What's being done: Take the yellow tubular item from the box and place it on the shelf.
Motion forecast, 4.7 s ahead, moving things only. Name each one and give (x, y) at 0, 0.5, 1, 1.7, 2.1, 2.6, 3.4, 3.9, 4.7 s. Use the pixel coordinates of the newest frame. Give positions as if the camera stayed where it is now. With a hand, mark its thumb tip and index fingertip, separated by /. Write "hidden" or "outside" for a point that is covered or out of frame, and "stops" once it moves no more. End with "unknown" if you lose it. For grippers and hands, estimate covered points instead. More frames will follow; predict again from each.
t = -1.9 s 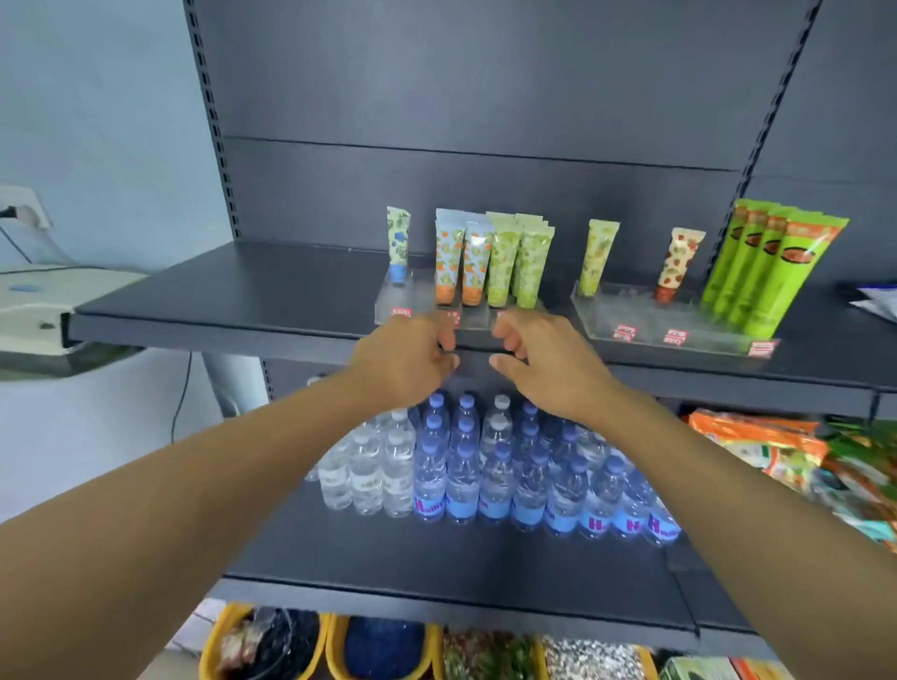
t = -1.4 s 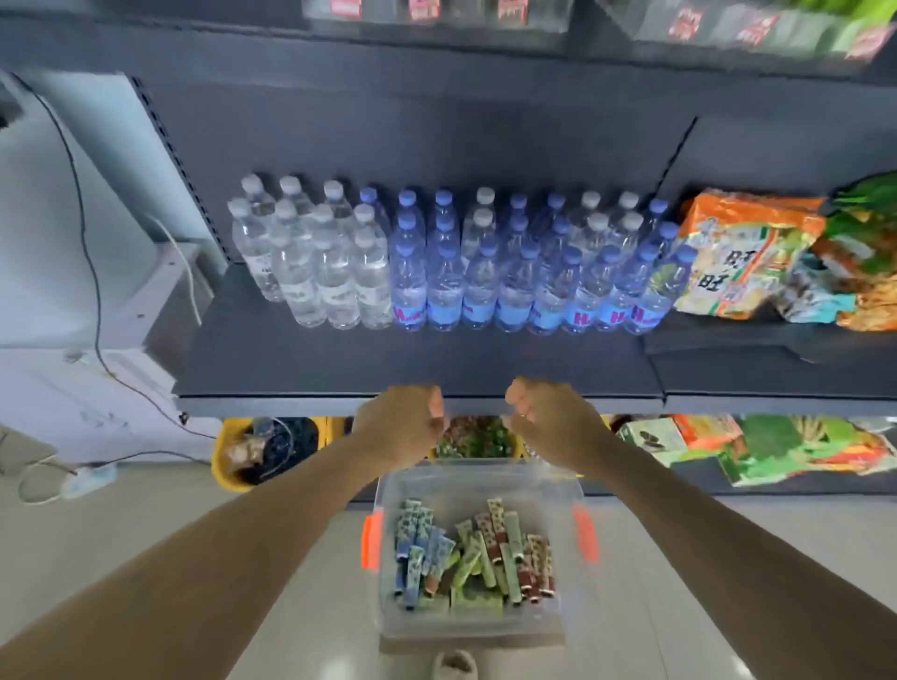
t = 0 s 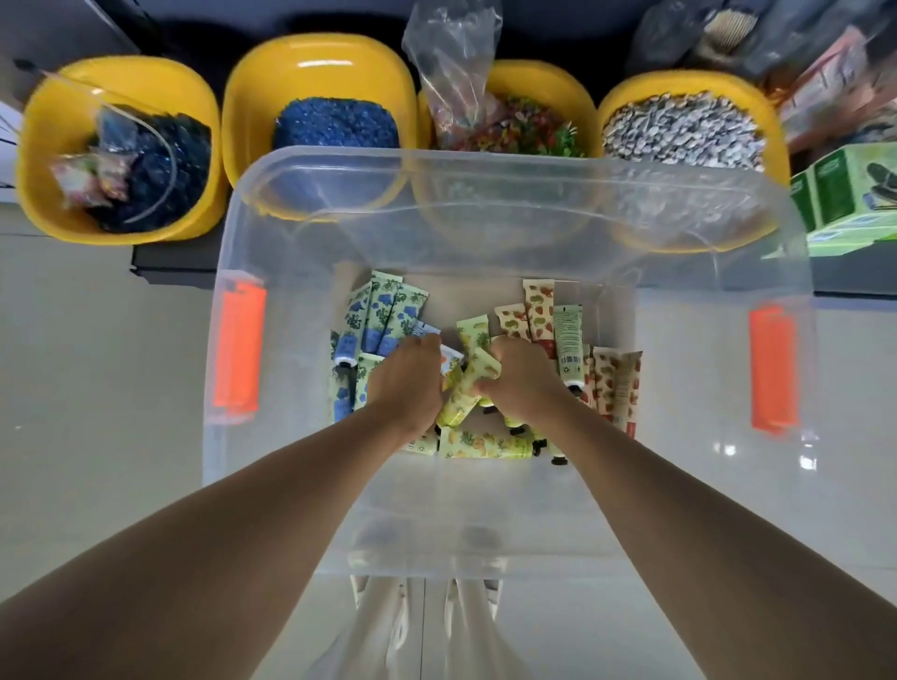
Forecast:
light blue tube with orange print: (448, 359) (346, 276) hidden hidden hidden hidden hidden hidden hidden
yellow patterned tube: (469, 387) (605, 261) hidden hidden hidden hidden hidden hidden hidden
left hand: (433, 367)/(433, 334) (355, 194)/(344, 149) unknown
right hand: (474, 381)/(488, 365) (631, 173)/(618, 110) unknown

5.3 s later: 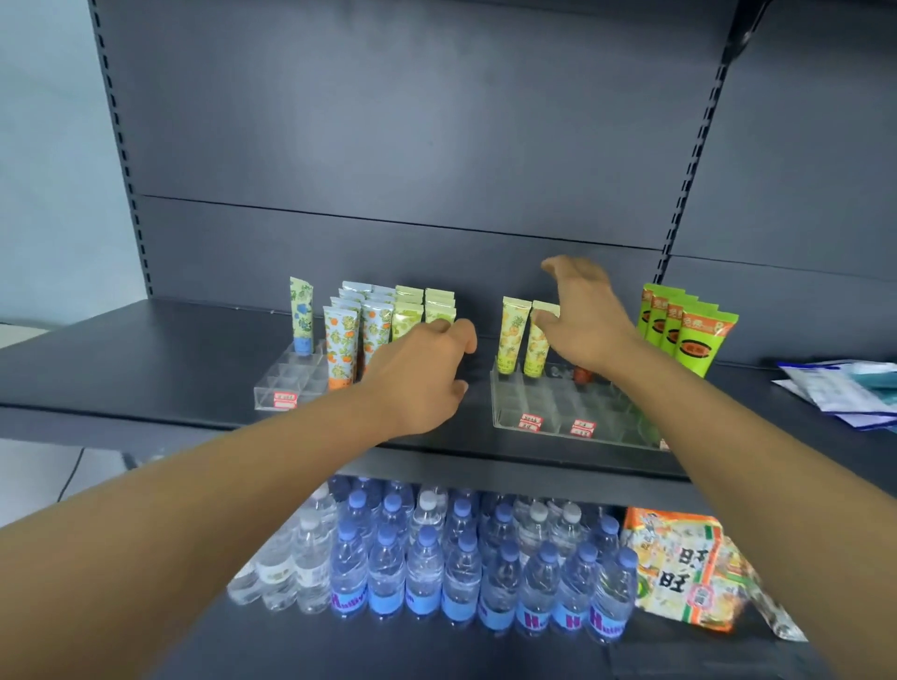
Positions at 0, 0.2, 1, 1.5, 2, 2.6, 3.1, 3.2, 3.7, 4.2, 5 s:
yellow patterned tube: hidden hidden outside outside outside outside outside outside (379, 547) (503, 344) (513, 343)
yellow patterned tube: hidden hidden outside outside outside outside outside outside (521, 548) (597, 337) (545, 346)
left hand: (464, 374)/(470, 339) (442, 401)/(449, 362) outside outside outside outside outside outside (372, 496)/(394, 492) (486, 317)/(505, 306) (498, 324)/(518, 311)
right hand: (540, 310)/(544, 264) (502, 369)/(505, 324) outside outside outside outside outside outside (536, 495)/(528, 471) (606, 306)/(600, 296) (555, 326)/(553, 309)

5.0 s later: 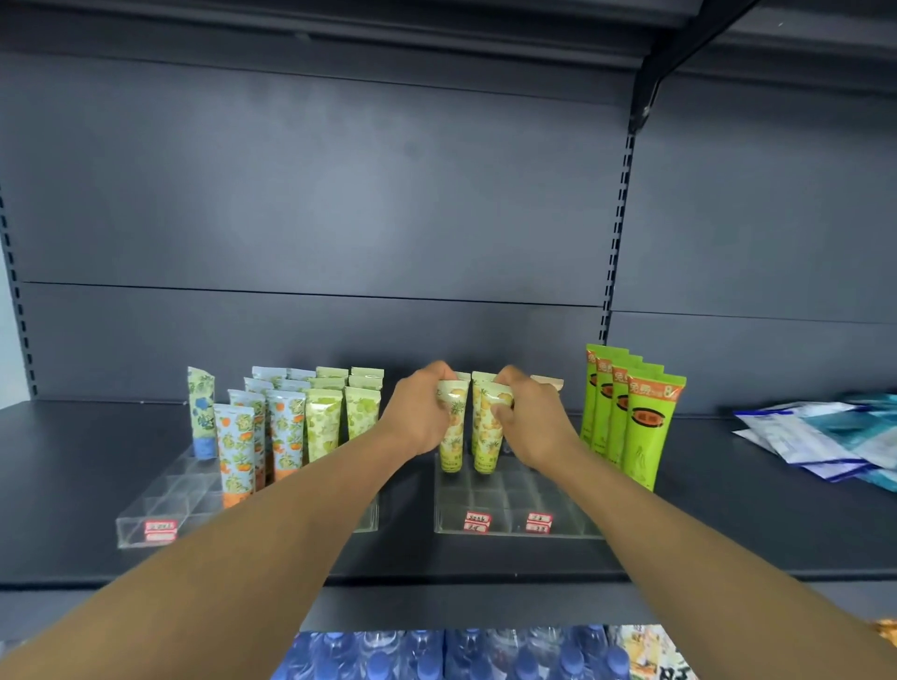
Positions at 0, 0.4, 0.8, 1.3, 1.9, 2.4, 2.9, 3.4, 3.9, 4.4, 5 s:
left hand: (435, 403)/(456, 386) (436, 407)/(457, 387) (438, 408)/(455, 385) (443, 413)/(456, 390) (440, 415)/(450, 370) (453, 405)/(456, 363) outside/(336, 673) outside outside outside outside
right hand: (497, 401)/(494, 381) (491, 407)/(493, 380) (487, 416)/(491, 378) (489, 419)/(494, 382) (493, 426)/(496, 375) (497, 415)/(502, 357) outside/(430, 610) outside outside outside outside

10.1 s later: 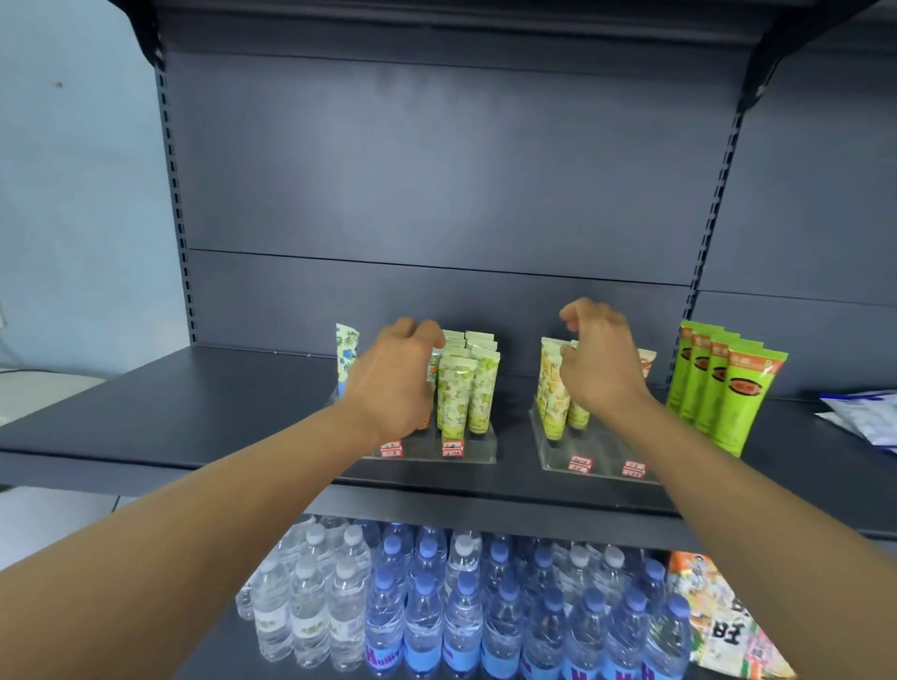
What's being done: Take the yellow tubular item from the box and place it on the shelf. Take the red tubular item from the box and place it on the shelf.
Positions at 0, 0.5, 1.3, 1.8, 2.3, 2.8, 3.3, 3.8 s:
left hand: (417, 379)/(436, 333) (452, 372)/(468, 331) (468, 392)/(480, 347) outside outside outside outside outside
right hand: (576, 355)/(565, 314) (559, 377)/(563, 347) (562, 375)/(576, 326) outside outside outside outside outside

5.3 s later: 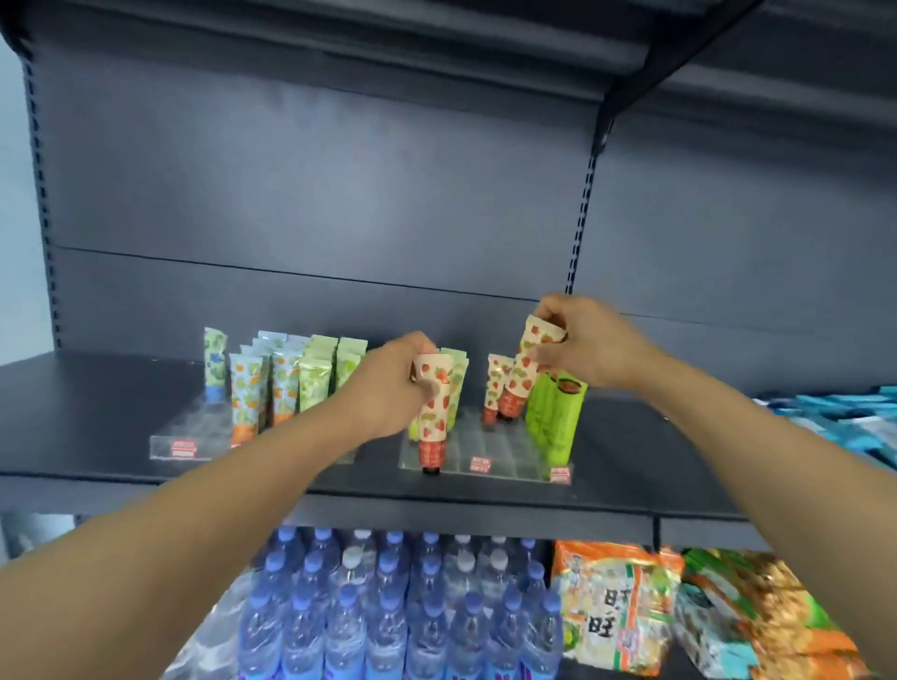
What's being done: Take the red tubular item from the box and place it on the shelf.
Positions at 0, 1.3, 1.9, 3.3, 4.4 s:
red strawberry print tube: (433, 411) (455, 366) (458, 371) (473, 362) (473, 393)
red strawberry print tube: (527, 367) (513, 374) (515, 383) (497, 392) (497, 392)
left hand: (430, 384)/(438, 375) (460, 343)/(464, 335) (463, 348)/(467, 338) (479, 342)/(474, 319) (432, 368)/(439, 340)
right hand: (533, 354)/(540, 341) (508, 351)/(504, 336) (519, 359)/(513, 343) (506, 334)/(487, 321) (480, 373)/(483, 363)

